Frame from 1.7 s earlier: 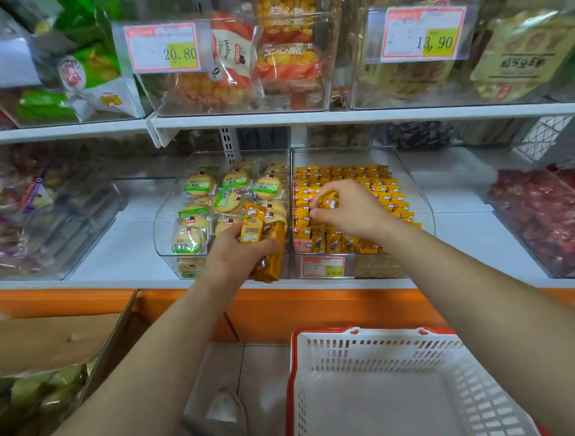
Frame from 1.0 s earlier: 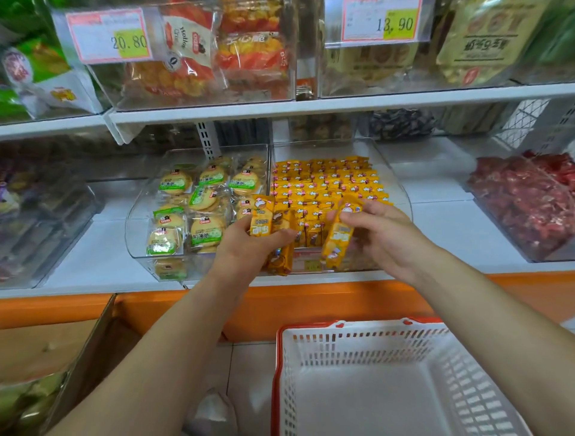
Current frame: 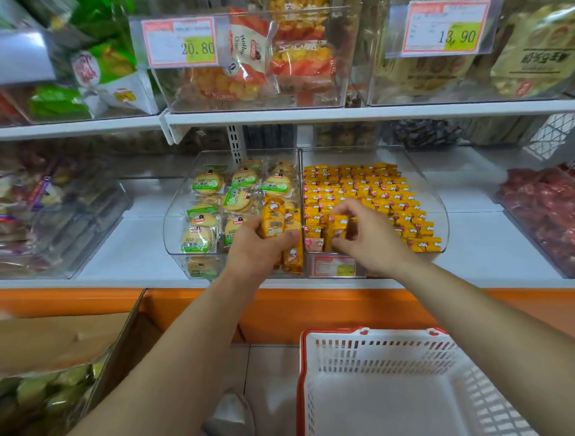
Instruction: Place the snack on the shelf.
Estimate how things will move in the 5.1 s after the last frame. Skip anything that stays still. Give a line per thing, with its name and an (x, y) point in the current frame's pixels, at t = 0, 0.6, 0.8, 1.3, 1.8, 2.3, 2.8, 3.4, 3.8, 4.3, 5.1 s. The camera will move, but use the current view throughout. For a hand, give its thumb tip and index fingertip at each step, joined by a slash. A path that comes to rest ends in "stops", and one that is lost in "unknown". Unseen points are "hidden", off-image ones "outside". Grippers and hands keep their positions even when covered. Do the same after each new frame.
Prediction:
yellow snack packet: (337, 229) (333, 242) (331, 242) hidden hidden hidden hidden hidden hidden hidden hidden
bunch of yellow snack packets: (280, 232) (282, 230) (285, 230) (336, 259) (333, 258) (334, 264) (335, 263) (305, 242) (342, 240) (328, 229) (315, 233)
yellow snack packet: hidden hidden hidden hidden hidden hidden hidden hidden (374, 252) (367, 251) (353, 236)
left hand: (297, 232)/(288, 225) (296, 230)/(289, 222) (300, 230)/(291, 224) (338, 275)/(339, 239) (333, 270)/(339, 231) (333, 274)/(340, 238) (334, 272)/(341, 236) (317, 247)/(311, 237) (366, 248)/(362, 240) (344, 234)/(345, 228) (329, 243)/(317, 236)
right hand: (330, 240)/(329, 215) (329, 246)/(326, 228) (329, 249)/(323, 229) (338, 212)/(331, 211) (329, 234)/(328, 231) (326, 230)/(325, 227) (326, 222)/(329, 225) (334, 218)/(333, 225) (374, 228)/(370, 208) (358, 259)/(366, 228) (347, 242)/(352, 226)

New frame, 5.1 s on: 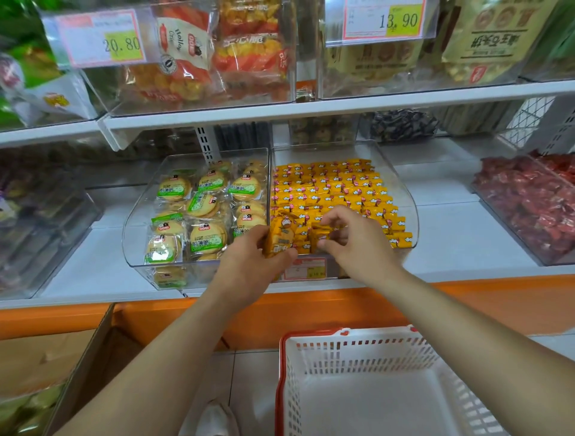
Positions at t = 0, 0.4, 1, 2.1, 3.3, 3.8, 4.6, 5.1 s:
bunch of yellow snack packets: (280, 236) (277, 242) (279, 237) (315, 235) hidden hidden hidden hidden
left hand: (295, 245)/(284, 238) (294, 243)/(281, 234) (298, 248)/(284, 221) (319, 240)/(322, 219) (317, 258)/(315, 248) (334, 238)/(320, 210) (345, 255)/(337, 225) (337, 217)/(329, 195)
right hand: (316, 242)/(319, 226) (321, 242)/(312, 228) (322, 236)/(316, 223) (343, 219)/(358, 191) (331, 264)/(332, 243) (340, 230)/(343, 203) (353, 264)/(354, 225) (343, 214)/(341, 191)

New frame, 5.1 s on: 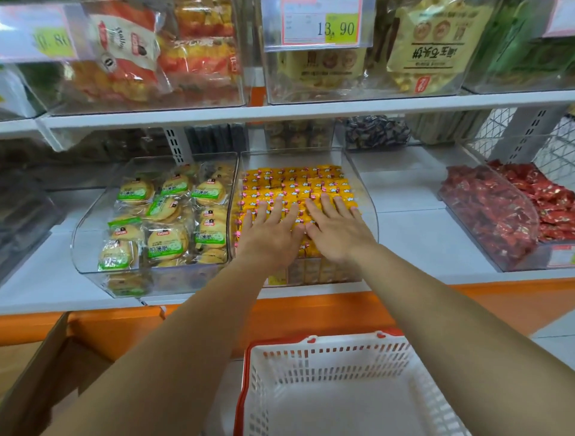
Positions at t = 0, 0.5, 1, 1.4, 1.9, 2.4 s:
left hand: (300, 223)/(294, 200) (295, 197)/(288, 180) (297, 185)/(286, 169) (291, 185)/(280, 167) (299, 216)/(291, 195) (299, 264)/(295, 230)
right hand: (307, 220)/(307, 197) (304, 198)/(308, 177) (304, 184)/(307, 170) (309, 187)/(314, 169) (305, 216)/(315, 193) (309, 255)/(308, 224)

